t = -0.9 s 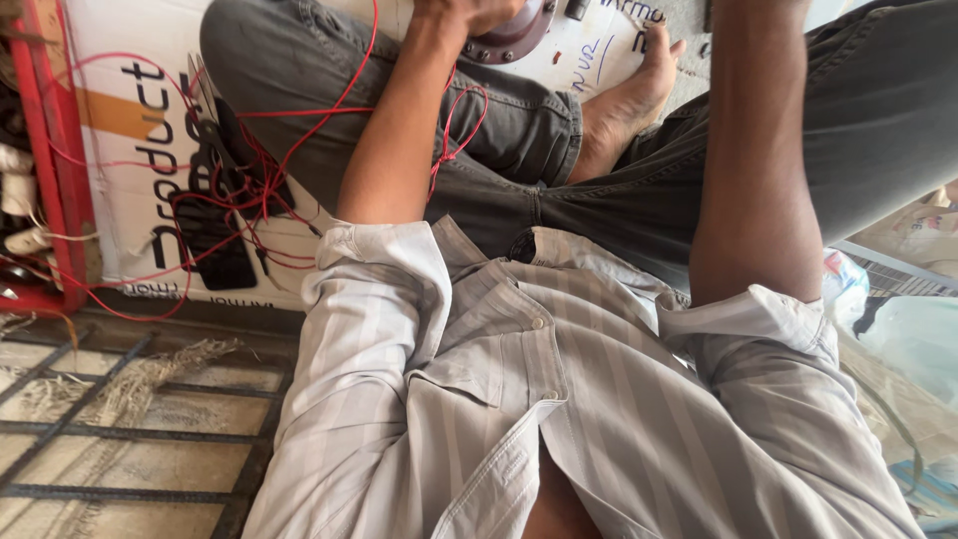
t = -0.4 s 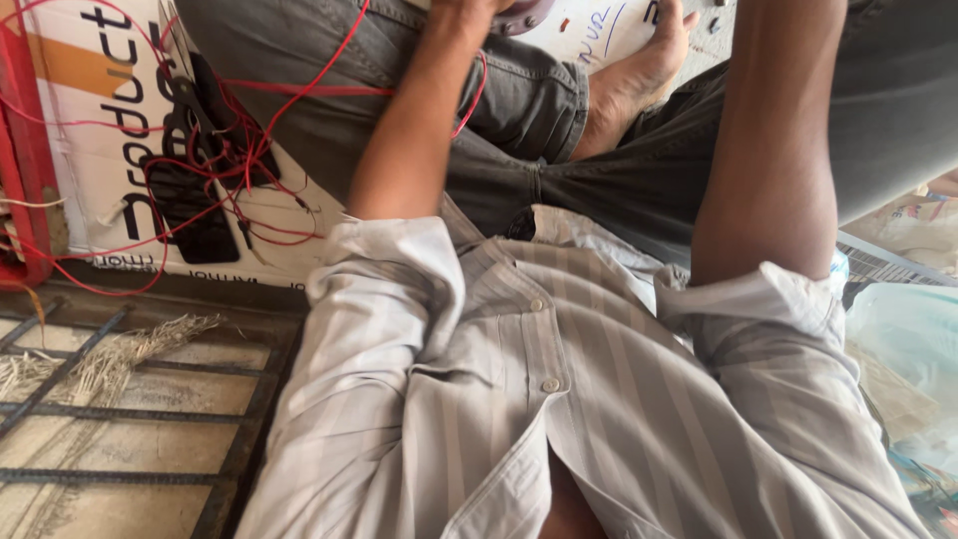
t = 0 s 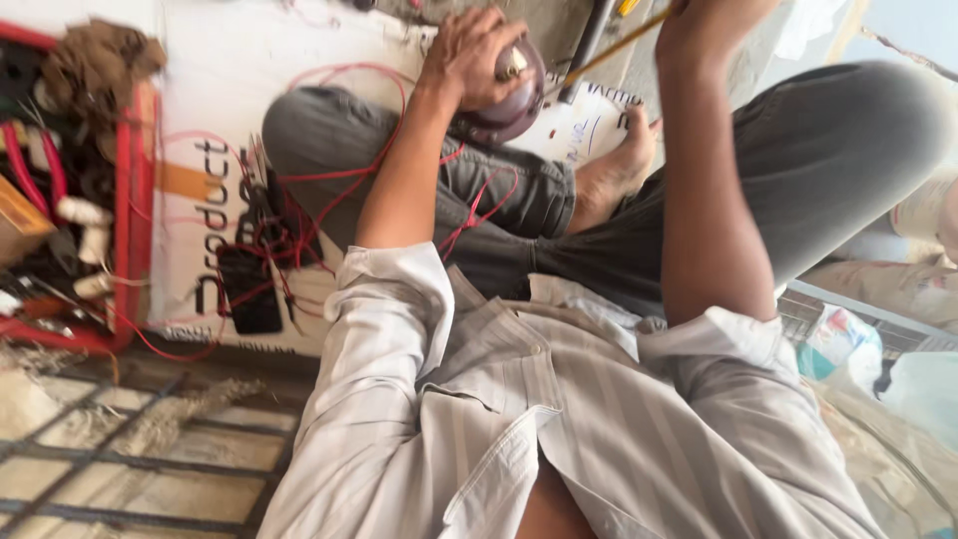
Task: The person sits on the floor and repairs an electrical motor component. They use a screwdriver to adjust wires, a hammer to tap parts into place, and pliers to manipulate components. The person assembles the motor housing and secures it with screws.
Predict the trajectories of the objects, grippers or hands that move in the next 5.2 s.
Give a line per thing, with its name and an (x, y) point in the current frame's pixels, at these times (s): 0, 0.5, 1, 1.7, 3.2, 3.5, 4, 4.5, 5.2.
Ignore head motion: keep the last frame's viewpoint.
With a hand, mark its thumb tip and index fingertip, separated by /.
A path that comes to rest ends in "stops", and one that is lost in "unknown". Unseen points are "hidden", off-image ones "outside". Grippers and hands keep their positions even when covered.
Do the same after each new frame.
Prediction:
green-handled screwdriver with yellow shaft: hidden (646, 4) outside outside (585, 92) (634, 59) (610, 41) (638, 10) (652, 101)
round maroon motor housing: (501, 90) (498, 72) (493, 68) (491, 76) (490, 67) (500, 74) (457, 65) (487, 87) (499, 110)
left hand: (527, 75)/(517, 24) (519, 81)/(517, 31) (523, 82)/(482, 10) (517, 76)/outside (514, 61)/outside (523, 71)/(468, 8) (484, 66)/(426, 5) (504, 74)/(476, 14) (521, 103)/(495, 44)

